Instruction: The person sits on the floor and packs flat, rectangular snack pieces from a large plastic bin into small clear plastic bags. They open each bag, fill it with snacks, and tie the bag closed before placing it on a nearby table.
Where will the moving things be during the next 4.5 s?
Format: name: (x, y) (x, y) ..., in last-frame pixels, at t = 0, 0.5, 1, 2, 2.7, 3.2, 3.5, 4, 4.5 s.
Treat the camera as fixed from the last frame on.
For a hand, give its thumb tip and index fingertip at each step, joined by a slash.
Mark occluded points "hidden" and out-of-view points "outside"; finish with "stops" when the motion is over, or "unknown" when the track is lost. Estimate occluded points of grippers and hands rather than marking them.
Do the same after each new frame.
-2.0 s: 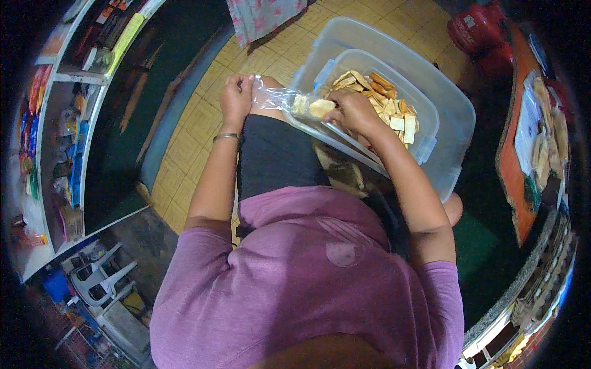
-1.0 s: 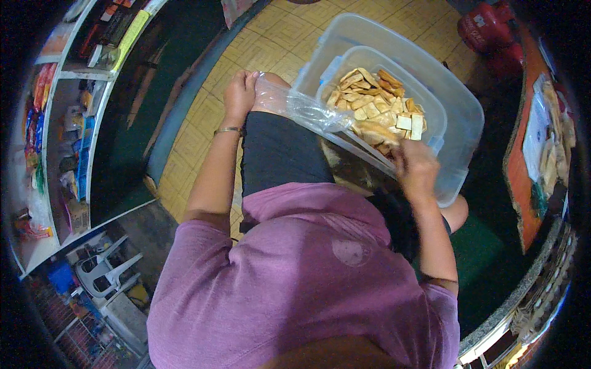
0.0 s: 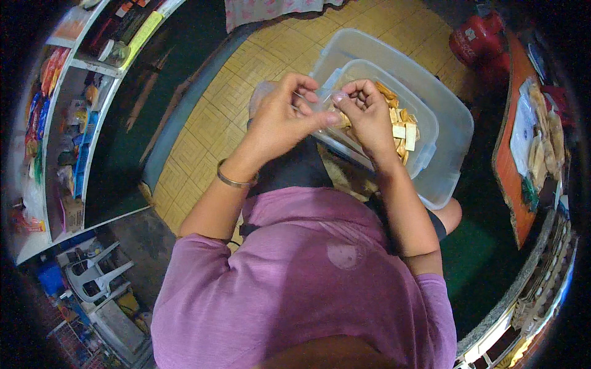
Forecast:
small clear plastic bag: (319, 107) (320, 110) (324, 95) (332, 86) (348, 92) (355, 98) (343, 100) (356, 91) (349, 120)
left hand: (321, 107)/(308, 91) (312, 104)/(309, 85) (330, 111)/(324, 93) (335, 106)/(330, 89) (347, 111)/(342, 93) (350, 110)/(341, 92) (331, 100)/(331, 85) (335, 103)/(346, 85) (316, 138)/(340, 109)
right hand: (335, 98)/(343, 92) (347, 116)/(343, 93) (348, 109)/(355, 87) (351, 107)/(364, 92) (368, 96)/(380, 84) (366, 101)/(376, 89) (362, 111)/(369, 85) (356, 111)/(367, 83) (349, 132)/(368, 88)

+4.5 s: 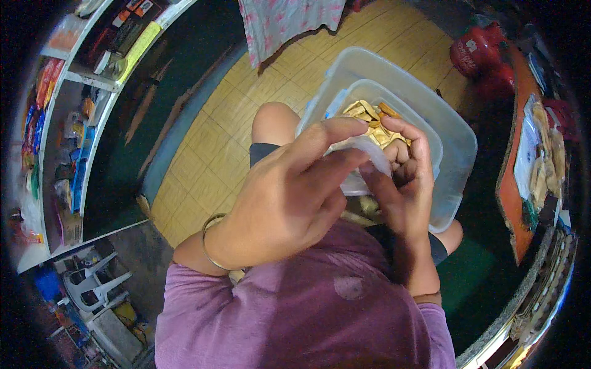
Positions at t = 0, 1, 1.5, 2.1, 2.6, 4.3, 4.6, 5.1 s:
small clear plastic bag: (362, 161) (295, 131) (297, 125) (292, 124) (302, 127) (295, 137) (295, 141) (308, 111)
stack of flat rectangular snack pieces: hidden hidden (364, 139) (316, 137) (337, 141) (311, 148) (301, 148) (323, 120)
left hand: (329, 183)/(356, 156) (288, 130)/(289, 121) (283, 129)/(289, 122) (284, 138)/(291, 126) (295, 138)/(300, 121) (299, 140)/(295, 129) (290, 129)/(292, 124) (318, 148)/(317, 136)
right hand: (360, 169)/(381, 123) (366, 162)/(367, 154) (372, 151)/(381, 124) (330, 145)/(342, 124) (362, 143)/(363, 141) (318, 155)/(323, 147) (310, 161)/(313, 151) (333, 136)/(340, 131)

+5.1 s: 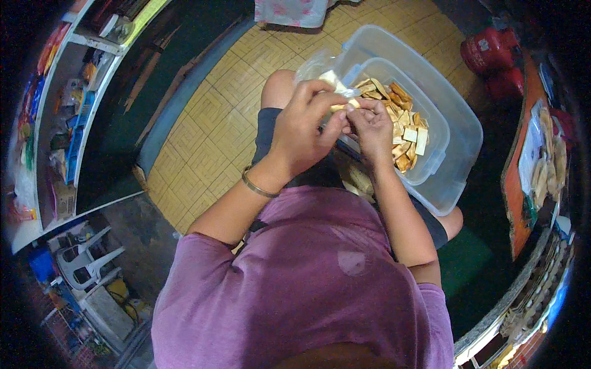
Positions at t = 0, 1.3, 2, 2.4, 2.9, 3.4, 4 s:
small clear plastic bag: (325, 78) (329, 92) (301, 136) (307, 135) (295, 136) (306, 118) (307, 105)
stack of flat rectangular snack pieces: (338, 89) (334, 95) (308, 128) (313, 121) (307, 127) (320, 115) (315, 103)
left hand: (334, 114)/(335, 101) (336, 127)/(335, 123) (262, 94)/(262, 89) (308, 121)/(297, 113) (302, 121)/(307, 102) (314, 96)/(309, 81) (363, 132)/(378, 114)
right hand: (347, 106)/(354, 103) (354, 106)/(358, 105) (328, 131)/(328, 120) (314, 128)/(317, 118) (315, 137)/(312, 124) (327, 121)/(324, 110) (347, 112)/(346, 104)

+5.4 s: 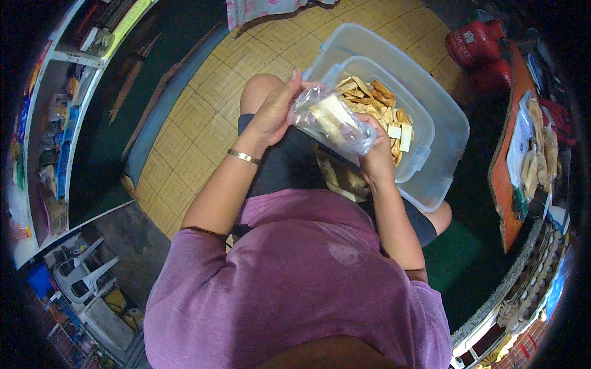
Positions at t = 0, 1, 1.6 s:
small clear plastic bag: (332, 120) (367, 112) (367, 107)
stack of flat rectangular snack pieces: (334, 116) (369, 114) (367, 109)
left hand: (303, 79)/(324, 88) (296, 68)/(283, 66) (294, 77)/(283, 76)
right hand: (343, 128)/(348, 117) (373, 121)/(379, 118) (375, 117)/(376, 114)

